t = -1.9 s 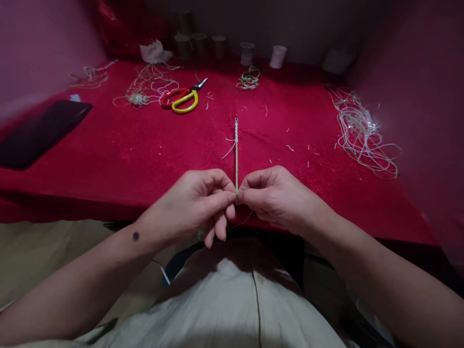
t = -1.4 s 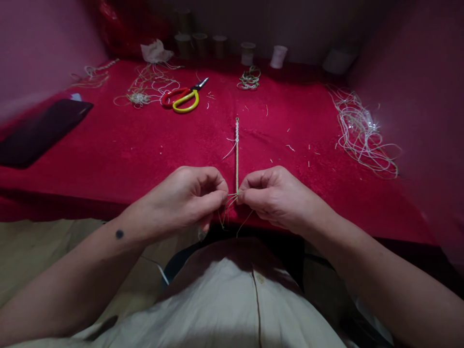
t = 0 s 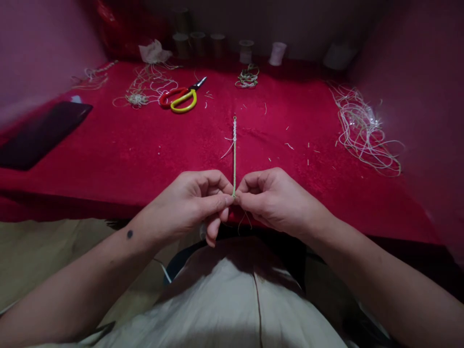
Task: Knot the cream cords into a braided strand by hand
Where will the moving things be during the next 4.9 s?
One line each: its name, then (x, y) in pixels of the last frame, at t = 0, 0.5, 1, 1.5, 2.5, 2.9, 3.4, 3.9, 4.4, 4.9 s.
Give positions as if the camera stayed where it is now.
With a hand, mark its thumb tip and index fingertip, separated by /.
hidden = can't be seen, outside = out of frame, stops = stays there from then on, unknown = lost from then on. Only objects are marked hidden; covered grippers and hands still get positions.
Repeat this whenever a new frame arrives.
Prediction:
left hand: (238, 200)/(234, 201) (241, 196)/(234, 203) (241, 195)/(236, 200) (243, 196)/(235, 203) (234, 197)/(230, 202) (227, 214)/(226, 223) (236, 254)/(231, 268) (239, 197)/(233, 199) (241, 195)/(232, 207) (244, 193)/(236, 202)
right hand: (233, 200)/(241, 208) (247, 205)/(248, 218) (247, 258)/(239, 278) (239, 200)/(243, 205) (231, 200)/(242, 205) (234, 201)/(242, 206) (236, 203)/(241, 207) (234, 204)/(242, 207) (246, 206)/(253, 219) (249, 256)/(249, 271)

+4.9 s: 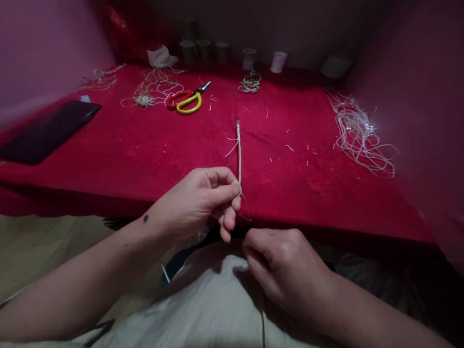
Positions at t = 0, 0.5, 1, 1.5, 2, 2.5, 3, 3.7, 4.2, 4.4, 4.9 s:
braided cream cord strand: (240, 166) (240, 164) (242, 164) (243, 161) (243, 160) (246, 157) (255, 156) (245, 160) (235, 159) (227, 158) (225, 160)
left hand: (248, 189)/(240, 197) (248, 192)/(239, 200) (253, 190)/(244, 197) (250, 189)/(243, 198) (253, 189)/(245, 194) (261, 185)/(249, 195) (275, 184)/(258, 196) (257, 188)/(248, 201) (237, 193)/(234, 200) (226, 191)/(220, 204) (214, 194)/(220, 203)
right hand: (251, 251)/(251, 265) (244, 192)/(244, 201) (245, 206)/(245, 210) (253, 220)/(246, 226) (249, 224)/(242, 229) (251, 198)/(247, 195) (265, 190)/(261, 201) (248, 194)/(249, 200) (235, 196)/(246, 198) (228, 193)/(238, 195) (230, 196)/(237, 199)

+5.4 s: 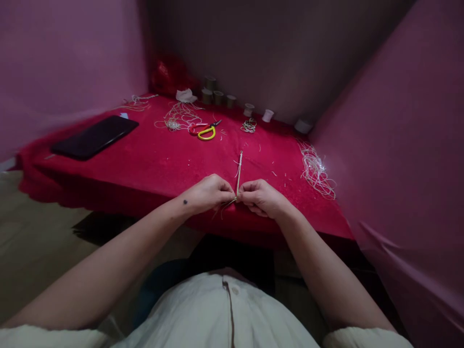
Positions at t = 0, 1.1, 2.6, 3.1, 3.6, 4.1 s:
left hand: (234, 197)/(231, 206) (238, 214)/(238, 218) (240, 197)/(239, 203) (245, 195)/(241, 200) stops
right hand: (236, 198)/(241, 199) (235, 196)/(244, 202) (245, 202)/(245, 209) (240, 240)/(241, 251) (241, 201)/(239, 198) (241, 200)/(242, 205)

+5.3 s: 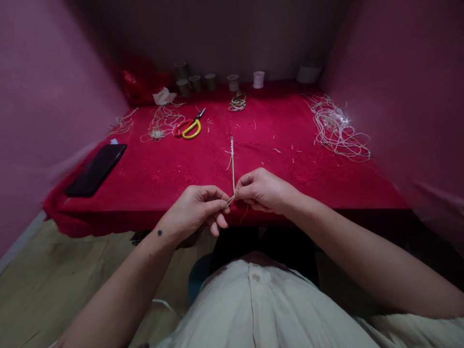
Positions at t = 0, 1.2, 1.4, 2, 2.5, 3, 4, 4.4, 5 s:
left hand: (231, 205)/(230, 205) (243, 219)/(249, 222) (228, 200)/(227, 195) (241, 194)/(235, 203) (246, 194)/(241, 197) (246, 192)/(241, 200) (238, 198)/(233, 203) (236, 198)/(234, 203) (227, 203)/(230, 204)
right hand: (238, 197)/(241, 199) (238, 198)/(244, 202) (238, 198)/(241, 202) (245, 196)/(243, 203) (251, 244)/(251, 254) (239, 200)/(240, 207) (241, 196)/(243, 202) stops

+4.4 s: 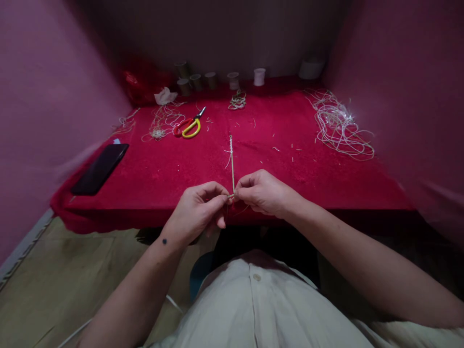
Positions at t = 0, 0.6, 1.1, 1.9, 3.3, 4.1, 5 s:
left hand: (233, 197)/(231, 203) (224, 202)/(227, 203) (234, 198)/(233, 206) (229, 199)/(229, 203) (238, 211)/(241, 212) (238, 198)/(232, 198) (241, 192)/(235, 198)
right hand: (237, 197)/(238, 201) (238, 197)/(238, 202) (236, 197)/(240, 202) (238, 197)/(242, 202) (235, 197)/(241, 203) (234, 199)/(243, 202) (244, 232)/(244, 243)

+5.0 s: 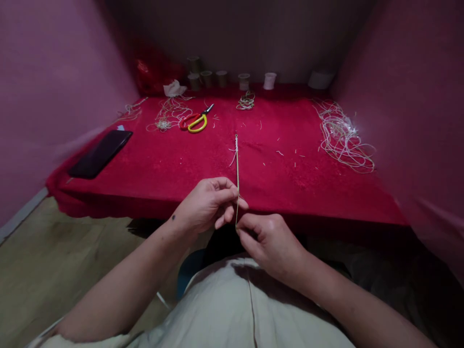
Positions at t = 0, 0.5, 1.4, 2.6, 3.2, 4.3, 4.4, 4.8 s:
left hand: (242, 191)/(236, 196) (244, 191)/(238, 195) (233, 197)/(229, 199) (235, 209)/(236, 215) (246, 228)/(248, 238) (242, 194)/(237, 200) (241, 192)/(237, 202) (244, 193)/(238, 198)
right hand: (241, 231)/(240, 242) (248, 197)/(242, 192) (234, 195)/(238, 200) (238, 197)/(240, 201) (235, 197)/(238, 202) (243, 200)/(244, 206) (246, 200)/(245, 208) (246, 228)/(241, 237)

